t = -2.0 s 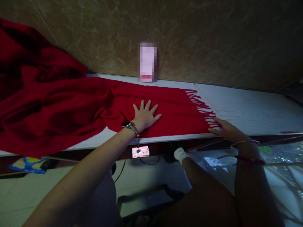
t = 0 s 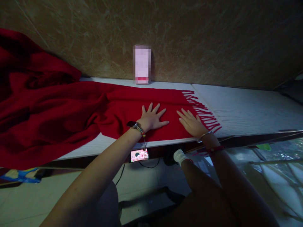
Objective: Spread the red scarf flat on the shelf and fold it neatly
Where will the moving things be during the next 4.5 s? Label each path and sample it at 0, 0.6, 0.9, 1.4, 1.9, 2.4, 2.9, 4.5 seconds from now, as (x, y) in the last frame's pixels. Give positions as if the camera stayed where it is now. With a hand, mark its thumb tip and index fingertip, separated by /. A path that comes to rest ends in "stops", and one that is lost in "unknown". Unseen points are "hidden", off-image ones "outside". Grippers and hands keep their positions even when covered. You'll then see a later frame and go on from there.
left hand: (170, 122)/(165, 110) (159, 109)/(153, 101) (159, 110)/(154, 102) (161, 112)/(154, 103) (148, 100)/(140, 93) (146, 102)/(140, 96) unknown
right hand: (180, 119)/(176, 112) (180, 105)/(181, 98) (170, 101)/(170, 99) (170, 97)/(174, 94) (169, 95)/(170, 92) (185, 96)/(187, 95) (186, 94)/(186, 94) unknown

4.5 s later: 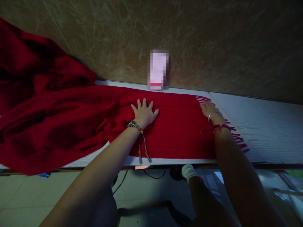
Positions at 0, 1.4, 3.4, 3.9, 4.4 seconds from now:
red fringed scarf: hidden (111, 121) (102, 117) (101, 118) (102, 122)

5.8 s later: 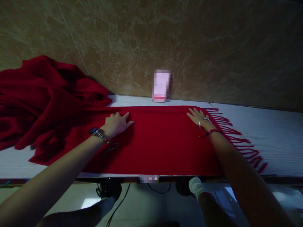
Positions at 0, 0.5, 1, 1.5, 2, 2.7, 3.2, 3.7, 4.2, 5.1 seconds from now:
right hand: (186, 113)/(189, 109) (188, 113)/(189, 109) (190, 113)/(191, 109) (190, 113)/(189, 110) (177, 118)/(176, 111) (178, 144)/(177, 133) (176, 127)/(177, 118) (145, 122)/(146, 115) (209, 123)/(209, 118) (208, 130)/(205, 124)

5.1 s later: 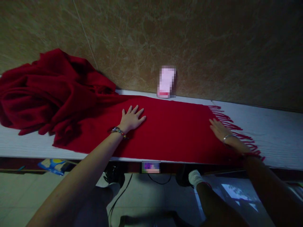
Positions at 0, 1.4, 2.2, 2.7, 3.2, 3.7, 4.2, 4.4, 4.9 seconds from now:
right hand: (209, 126)/(207, 121) (206, 133)/(204, 126) (197, 137)/(193, 129) (221, 134)/(219, 129) (188, 128)/(186, 121) (190, 127)/(187, 120) (181, 125)/(180, 117) (157, 134)/(158, 122) (195, 135)/(191, 127)

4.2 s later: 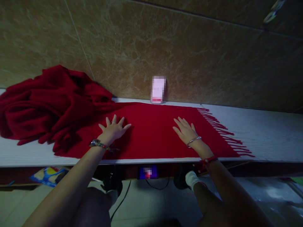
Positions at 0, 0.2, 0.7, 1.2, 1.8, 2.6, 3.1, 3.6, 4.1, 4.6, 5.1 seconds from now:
left hand: (130, 123)/(123, 117) (131, 127)/(125, 120) (121, 127)/(117, 120) (119, 125)/(112, 119) (131, 139)/(133, 130) (110, 132)/(108, 125) (140, 127)/(138, 121) (130, 125)/(127, 119) (152, 129)/(148, 120) (144, 128)/(142, 122) (136, 122)/(131, 116)
right hand: (173, 128)/(172, 121) (151, 137)/(152, 126) (186, 136)/(183, 130) (203, 130)/(203, 126) (161, 144)/(160, 133) (202, 136)/(201, 130) (158, 132)/(156, 124) (204, 130)/(205, 126) (168, 132)/(167, 124) (192, 131)/(191, 125) (188, 122)/(191, 117)

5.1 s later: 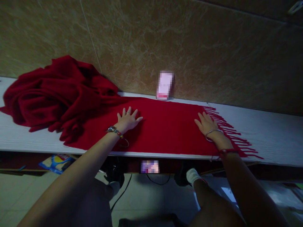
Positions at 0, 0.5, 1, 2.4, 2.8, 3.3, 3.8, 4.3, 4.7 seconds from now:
left hand: (142, 117)/(136, 110) (134, 104)/(134, 100) (113, 98)/(119, 101) unknown
right hand: (194, 119)/(197, 114) (159, 116)/(158, 110) unknown

